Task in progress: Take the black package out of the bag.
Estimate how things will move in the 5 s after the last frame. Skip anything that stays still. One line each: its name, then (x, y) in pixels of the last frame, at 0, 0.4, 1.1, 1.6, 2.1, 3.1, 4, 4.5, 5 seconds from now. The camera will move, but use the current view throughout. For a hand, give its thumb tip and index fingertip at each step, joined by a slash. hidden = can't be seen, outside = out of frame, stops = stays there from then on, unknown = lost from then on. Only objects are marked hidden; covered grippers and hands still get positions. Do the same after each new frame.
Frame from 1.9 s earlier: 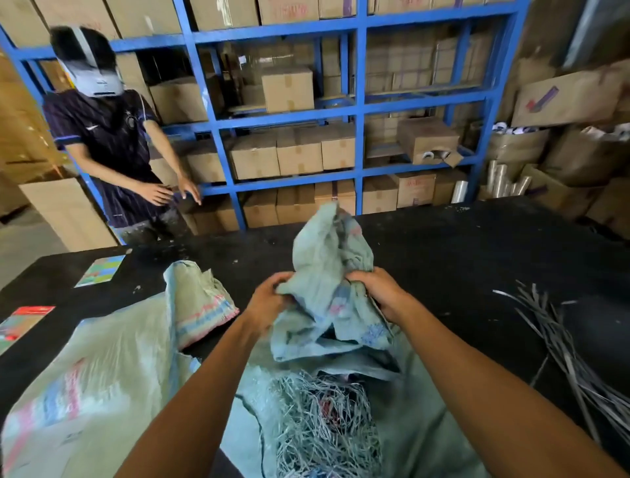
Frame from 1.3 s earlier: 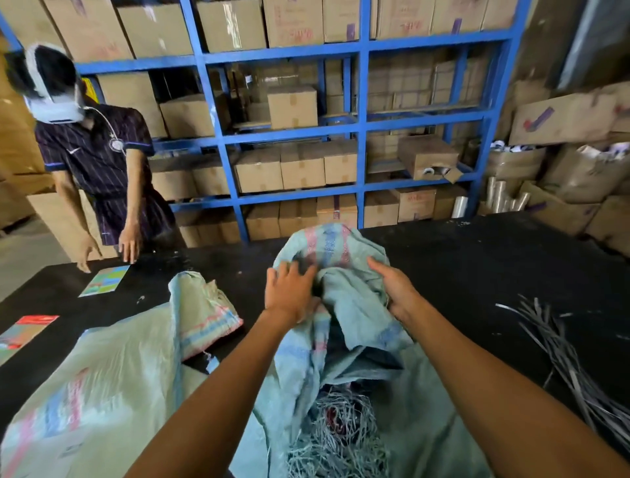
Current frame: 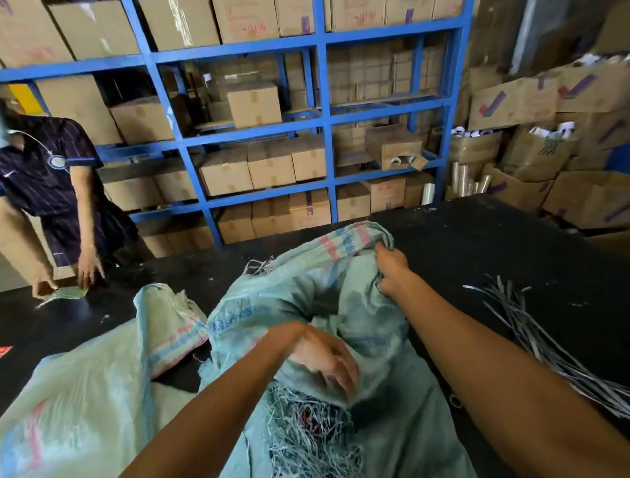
blue-green woven sack: (335, 355) (336, 354) (345, 343) (338, 377) (339, 398) (324, 381) (332, 408) (319, 376) (302, 371)
left hand: (351, 380)/(352, 385) (321, 285)/(308, 240) (278, 256)/(295, 260) (297, 259)/(300, 267) (286, 281)/(295, 281) (337, 303)/(337, 270) (400, 378)/(392, 378) (233, 330)/(220, 300) (279, 340)/(271, 328)
right hand: (373, 243)/(370, 247) (357, 284)/(353, 297) (376, 330)/(360, 305) (328, 285)/(329, 290) (326, 324)/(320, 301) (345, 266)/(350, 288) (381, 332)/(384, 329) unknown

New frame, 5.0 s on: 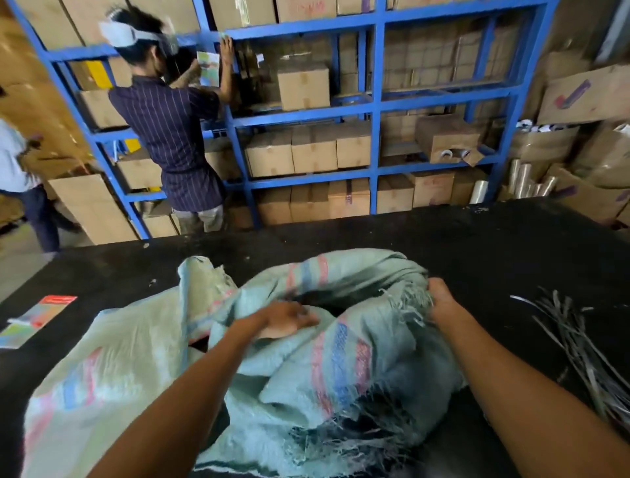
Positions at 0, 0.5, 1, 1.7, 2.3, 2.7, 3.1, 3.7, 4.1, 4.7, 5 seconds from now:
blue-green woven sack: (330, 360) (328, 391) (334, 392) (338, 399) (387, 362) (392, 349) (416, 339) (406, 354) (415, 354) (427, 347) (437, 343)
left hand: (310, 326)/(303, 313) (385, 419)/(380, 409) (277, 338)/(259, 341) (281, 356)/(266, 322) (336, 250)/(350, 251) (338, 305)/(351, 261) (336, 296)/(342, 293) (350, 330)/(328, 293) (390, 378)/(342, 339) (396, 416)/(400, 404) (377, 336)/(387, 341)
right hand: (422, 280)/(400, 283) (380, 302)/(365, 303) (381, 369)/(386, 366) (330, 316)/(330, 323) (363, 269)/(350, 244) (426, 245)/(418, 248) (436, 240)/(447, 226) (444, 334)/(435, 327) (463, 376)/(456, 361) (406, 334)/(412, 321) (421, 336)/(427, 336)

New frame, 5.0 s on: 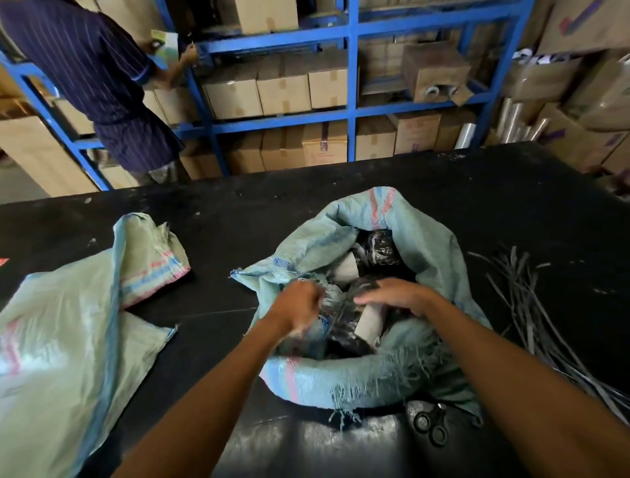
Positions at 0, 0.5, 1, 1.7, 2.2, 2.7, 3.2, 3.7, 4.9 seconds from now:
blue-green woven sack: (369, 310) (366, 311) (365, 295) stops
black package with white label: hidden (319, 314) (327, 307) (313, 245) (176, 325) (196, 312) stops
black package with white label: (359, 317) (381, 291) (382, 293) (372, 244) (217, 303) (236, 318) stops
black package with white label: (345, 268) (345, 268) (345, 268) (345, 268) (345, 268) (345, 268) (342, 270) (345, 268) (287, 293)
round black wrapped package: (382, 248) (382, 248) (382, 248) (382, 248) (382, 248) (382, 248) (383, 250) (380, 254) (343, 288)
left hand: (304, 304)/(313, 310) (296, 368)/(291, 364) (332, 273)/(332, 270) (295, 224)/(290, 228) (179, 293)/(170, 302) (210, 287)/(216, 269) (335, 245)/(340, 251) (351, 271)/(346, 251) (278, 284)/(269, 271)
right hand: (352, 303)/(364, 301) (378, 260)/(392, 268) (377, 263)/(388, 272) (369, 227)/(380, 224) (200, 283)/(219, 274) (235, 262)/(233, 266) (392, 235)/(399, 225) (374, 249)/(389, 237) (327, 290)/(343, 277)

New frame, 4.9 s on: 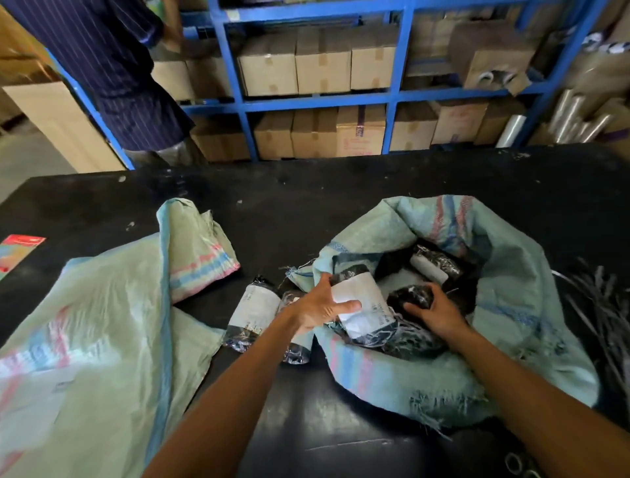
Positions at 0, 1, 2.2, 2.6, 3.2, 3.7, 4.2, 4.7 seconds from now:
black package with white label: (362, 307) (251, 386) (247, 372) stops
round black wrapped package: (411, 301) (318, 390) (330, 384) stops
small black wrapped package: hidden hidden (399, 252) (403, 270) (266, 233) (282, 269) stops
black package with white label: (435, 264) (435, 264) (432, 259) (436, 276) (332, 227) (317, 267) stops
left hand: (364, 302)/(340, 280) (259, 373)/(236, 355) (405, 263)/(391, 242) (405, 288)/(401, 259) (285, 246)/(266, 232) (276, 285)/(278, 257) (401, 242)/(407, 247) (505, 330)/(483, 280)
right hand: (401, 305)/(416, 290) (314, 371)/(321, 353) (428, 275)/(448, 252) (428, 287)/(454, 267) (337, 218)/(327, 227) (306, 261)/(336, 252) (425, 251)/(417, 252) (488, 289)/(505, 275)

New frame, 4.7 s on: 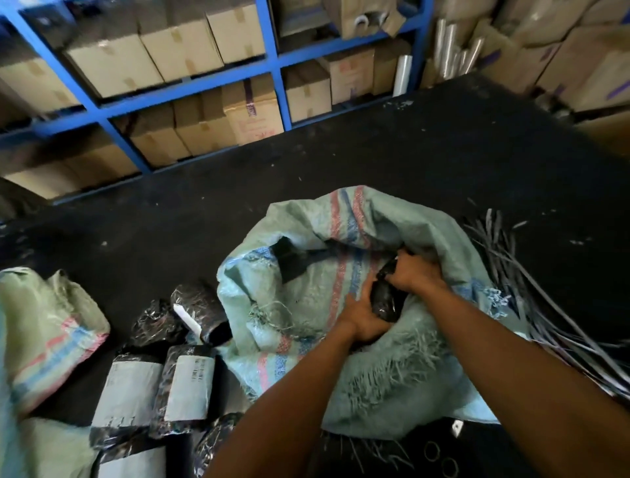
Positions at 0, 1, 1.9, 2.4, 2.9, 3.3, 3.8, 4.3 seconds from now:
blue-green woven sack: (359, 310) (359, 310) (365, 314) (354, 309) (369, 339) (385, 342) stops
long black wrapped package: (384, 301) (145, 311) (123, 392) stops
small black wrapped package: (392, 270) (237, 294) (217, 389) stops
black package with white label: hidden hidden hidden hidden (390, 350) (390, 350) (331, 294) (155, 376)
black wrapped package: hidden hidden hidden hidden (423, 298) (439, 291) (388, 275) (199, 340)
left hand: (402, 324)/(375, 270) (149, 306)/(95, 276) (335, 332)/(325, 293) (307, 282)/(302, 270) (407, 392)/(404, 379) (385, 311)/(388, 300) (305, 303)/(315, 265) (134, 418)/(141, 346)
right hand: (384, 276)/(400, 253) (223, 276)/(230, 263) (349, 300)/(355, 284) (352, 249)/(370, 254) (420, 322)/(433, 275) (415, 293)/(429, 279) (377, 302)/(380, 241) (185, 335)/(219, 291)

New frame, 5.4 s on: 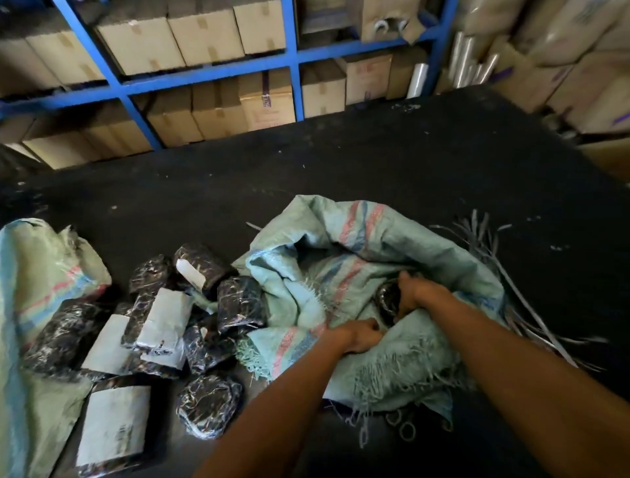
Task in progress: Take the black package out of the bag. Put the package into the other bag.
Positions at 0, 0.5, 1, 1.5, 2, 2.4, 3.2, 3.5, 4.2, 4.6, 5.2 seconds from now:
pale green woven sack: (34, 315) (34, 315) (34, 315) (34, 315) (34, 315) (34, 315) (34, 315) outside outside outside outside
black package with white label: (114, 424) (114, 424) (114, 424) (114, 424) (114, 424) (114, 424) (73, 437) (81, 432) stops
black wrapped package: (391, 299) (394, 295) (385, 307) (348, 259) (189, 304) (125, 412) (93, 423) (93, 423) hidden hidden hidden
large black package with white label: hidden hidden hidden (382, 267) (270, 250) (231, 286) (230, 284) (236, 282) stops
left hand: (396, 337)/(379, 335) (407, 322)/(377, 283) (395, 316)/(377, 289) (358, 265)/(334, 258) (194, 306)/(173, 294) (139, 412)/(123, 386) (29, 453)/(27, 425) outside outside outside outside
right hand: (392, 318)/(402, 272) (416, 310)/(434, 298) (413, 337)/(434, 338) (396, 288)/(400, 264) (252, 265)/(267, 222) (181, 294)/(223, 267) (118, 327)/(131, 297) outside outside outside outside

